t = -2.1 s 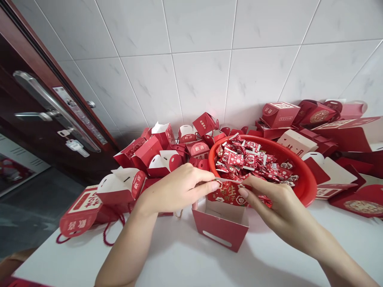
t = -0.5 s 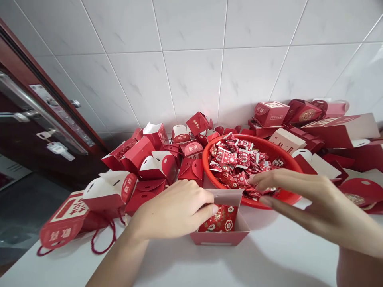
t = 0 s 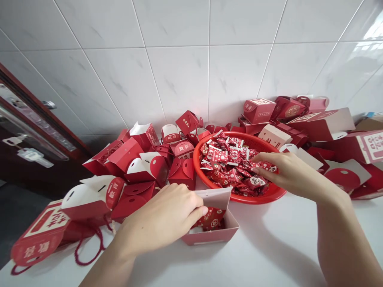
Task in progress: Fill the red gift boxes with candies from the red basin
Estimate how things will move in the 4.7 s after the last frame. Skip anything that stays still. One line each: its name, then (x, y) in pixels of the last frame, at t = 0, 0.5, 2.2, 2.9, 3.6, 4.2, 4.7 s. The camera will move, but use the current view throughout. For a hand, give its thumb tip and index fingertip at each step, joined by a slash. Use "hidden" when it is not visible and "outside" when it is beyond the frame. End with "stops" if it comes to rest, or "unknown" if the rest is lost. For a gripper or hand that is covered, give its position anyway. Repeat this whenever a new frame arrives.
red gift box with window: (211, 220) (222, 263) (223, 245) (216, 246) stops
red polka-dot candy packet: hidden (231, 177) (229, 170) (230, 181) (224, 177) (226, 184) (224, 181)
left hand: (204, 206)/(185, 226) outside/(189, 276) (216, 236)/(209, 233) (217, 176)/(224, 178) (225, 184)/(225, 179) (213, 182)/(217, 168) (208, 218)/(208, 205)
right hand: (256, 165)/(254, 168) (244, 216)/(231, 196) (235, 160)/(246, 176) (228, 183)/(224, 180) (227, 181)/(226, 181) (234, 186)/(232, 173) (233, 182)/(237, 183)

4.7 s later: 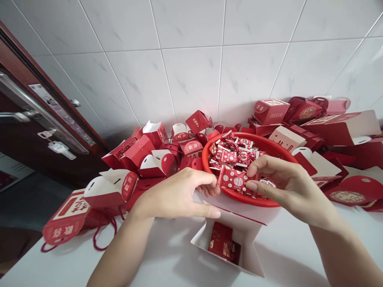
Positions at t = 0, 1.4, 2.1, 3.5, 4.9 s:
red gift box with window: (227, 240) (211, 227) (217, 222) (228, 228) (229, 223)
red polka-dot candy packet: (236, 180) (219, 191) (225, 208) hidden (230, 230)
left hand: (219, 215)/(219, 203) (207, 186)/(210, 188) (199, 191)/(205, 202) (200, 199)/(206, 206) (219, 183)/(221, 178)
right hand: (246, 181)/(249, 182) (237, 194)/(231, 198) (243, 204)/(245, 228) unknown

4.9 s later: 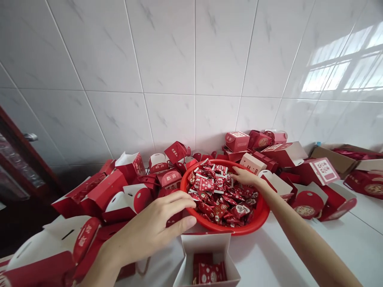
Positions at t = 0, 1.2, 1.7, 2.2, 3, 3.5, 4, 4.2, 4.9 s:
small pink candy with gold edges: hidden (214, 176) (201, 174) (198, 173) (199, 174) stops
left hand: (195, 218)/(198, 212) (213, 188)/(211, 190) (203, 180)/(197, 188) (201, 177)/(196, 187) (199, 180)/(196, 189) (199, 179)/(196, 188) (200, 179)/(196, 189) (200, 179)/(196, 189) (205, 180)/(199, 188)
right hand: (227, 176)/(226, 171) (219, 170)/(219, 166) (225, 171)/(222, 166) (212, 171)/(212, 169) unknown

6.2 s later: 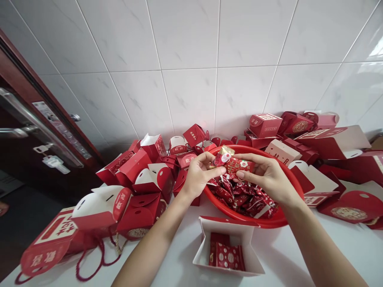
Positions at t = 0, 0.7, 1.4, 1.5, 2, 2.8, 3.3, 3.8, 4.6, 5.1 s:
small pink candy with gold edges: (223, 157) (229, 171) (231, 179) (231, 178) (229, 171) (232, 166) (211, 163) stops
left hand: (228, 169)/(216, 167) (234, 189)/(228, 183) (233, 176)/(226, 186) (232, 174)/(228, 183) (226, 161)/(223, 175) (238, 179)/(234, 188) (215, 170)/(198, 178) (215, 170)/(197, 177) (215, 170)/(196, 174) (213, 169)/(194, 175)
right hand: (234, 173)/(230, 157) (234, 168)/(233, 175) (231, 179)/(235, 188) (230, 177)/(236, 188) (232, 177)/(239, 187) (237, 172)/(238, 176) (258, 166)/(251, 163) (245, 173)/(245, 170) (239, 179)/(240, 177) unknown

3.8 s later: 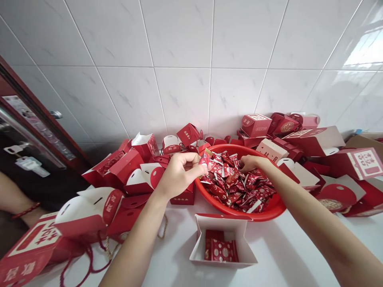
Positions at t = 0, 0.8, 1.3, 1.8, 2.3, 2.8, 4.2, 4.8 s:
small pink candy with gold edges: (205, 159) (206, 160) (205, 161) (205, 163) (206, 163) (207, 164) (207, 153) (218, 173)
small gold-edged candy: hidden hidden hidden hidden hidden (234, 158) (213, 167) (221, 169)
left hand: (210, 168)/(192, 175) (209, 169)/(191, 173) (207, 168)/(189, 174) (209, 169)/(189, 175) (208, 168)/(190, 175) (209, 169)/(193, 176) (210, 157)/(220, 154) (221, 181)/(206, 182)
right hand: (237, 172)/(237, 169) (231, 177)/(232, 175) unknown

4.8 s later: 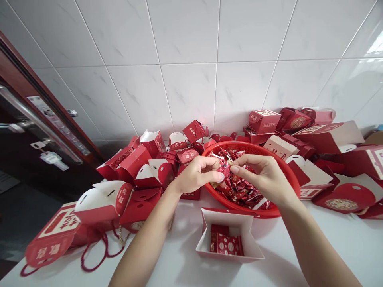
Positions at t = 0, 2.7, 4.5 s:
small pink candy with gold edges: (224, 168) (209, 242) hidden
left hand: (228, 177)/(212, 177) (216, 204)/(213, 219) (214, 202)/(224, 206)
right hand: (229, 166)/(231, 172) (281, 239)/(257, 219) (247, 216)/(249, 218)

